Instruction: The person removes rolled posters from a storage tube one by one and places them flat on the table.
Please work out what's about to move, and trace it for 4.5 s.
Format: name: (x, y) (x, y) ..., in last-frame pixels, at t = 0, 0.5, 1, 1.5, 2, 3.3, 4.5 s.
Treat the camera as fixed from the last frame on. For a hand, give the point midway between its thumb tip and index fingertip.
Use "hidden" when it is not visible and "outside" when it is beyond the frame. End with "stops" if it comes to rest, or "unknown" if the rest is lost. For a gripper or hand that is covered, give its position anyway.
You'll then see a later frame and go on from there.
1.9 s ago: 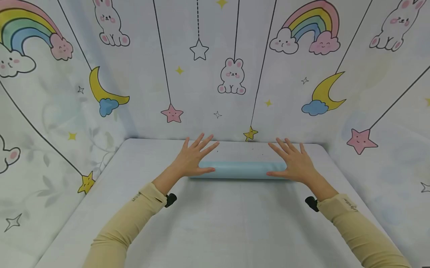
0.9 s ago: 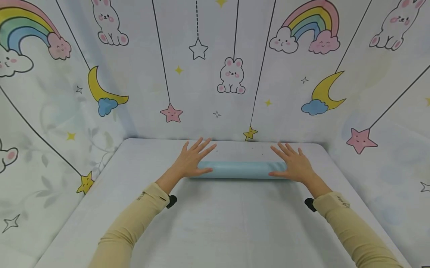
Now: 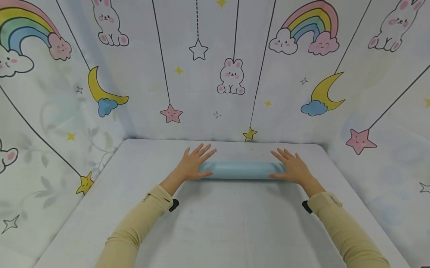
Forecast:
left hand: (215, 162) (213, 164) (211, 167) (212, 169) (211, 170) (211, 171) (213, 175)

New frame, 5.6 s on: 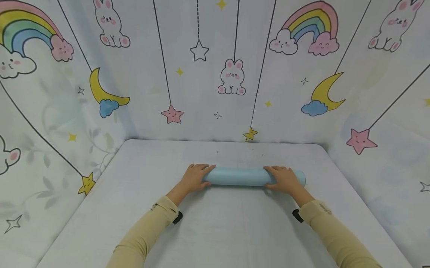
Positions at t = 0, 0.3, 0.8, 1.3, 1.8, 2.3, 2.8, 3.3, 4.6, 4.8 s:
right hand: (266, 178) (256, 177) (241, 176) (235, 176) stops

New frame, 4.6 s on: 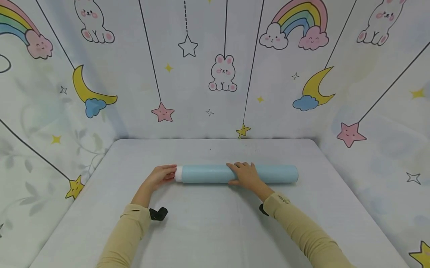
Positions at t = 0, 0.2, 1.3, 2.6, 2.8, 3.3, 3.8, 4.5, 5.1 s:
light blue storage tube: (240, 174) (240, 174) (240, 174) (240, 174) (240, 174) (240, 173) (243, 174) (250, 175) (254, 176)
rolled white-backed poster: (179, 174) (178, 174) (172, 174) (176, 173) (179, 174) (170, 173) (172, 174) (180, 175) (184, 175)
left hand: (177, 168) (177, 168) (163, 166) (180, 169) (185, 172) (190, 173) (190, 173) (187, 176) (186, 177)
right hand: (229, 174) (229, 174) (230, 174) (229, 175) (229, 175) (229, 174) (232, 175) (239, 176) (243, 177)

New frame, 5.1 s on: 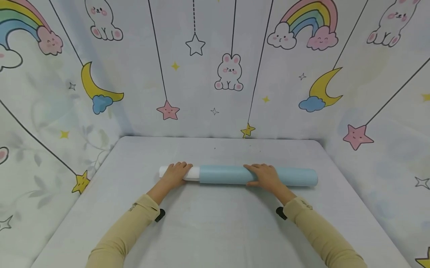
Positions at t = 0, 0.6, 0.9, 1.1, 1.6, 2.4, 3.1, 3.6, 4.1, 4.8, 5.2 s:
light blue storage tube: (259, 176) (268, 177) (272, 177) (275, 177) (281, 178) (286, 179) (290, 175) (292, 172) (295, 168) (297, 164) (298, 164)
right hand: (247, 177) (257, 177) (261, 177) (264, 178) (269, 178) (279, 179) (285, 174) (287, 170) (288, 164) (290, 160) (290, 159)

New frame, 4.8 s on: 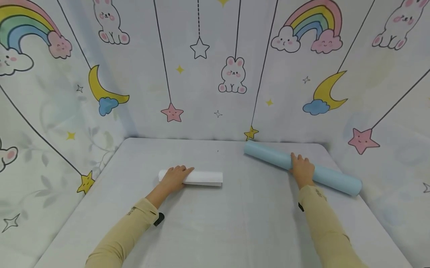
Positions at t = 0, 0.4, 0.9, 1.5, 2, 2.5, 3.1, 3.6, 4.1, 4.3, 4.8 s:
rolled white-backed poster: (191, 178) (191, 177) (191, 177) (191, 178) (193, 178) (198, 179) (205, 180) (214, 182) (220, 183) stops
left hand: (190, 178) (190, 177) (190, 177) (190, 178) (191, 178) (196, 178) (201, 180) (209, 182) (216, 184) stops
right hand: (293, 163) (294, 162) (294, 162) (287, 160) (268, 164) (252, 171) (239, 178) (231, 182) (231, 186) stops

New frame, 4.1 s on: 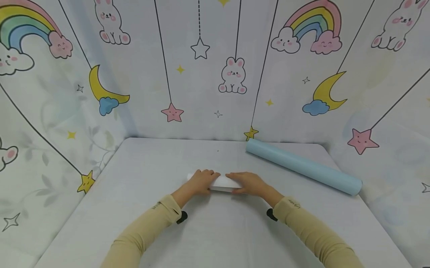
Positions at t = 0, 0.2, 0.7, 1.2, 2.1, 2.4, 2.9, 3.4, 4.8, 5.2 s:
rolled white-backed poster: (220, 182) (220, 182) (221, 182) (222, 182) (224, 188) (225, 190) (229, 190) (232, 190) stops
left hand: (216, 184) (216, 184) (216, 183) (210, 183) (213, 195) (217, 197) (227, 199) (233, 199) (242, 188) (240, 188)
right hand: (231, 185) (231, 186) (231, 186) (233, 185) (239, 178) (237, 175) (236, 173) (236, 172) (231, 183) (232, 184)

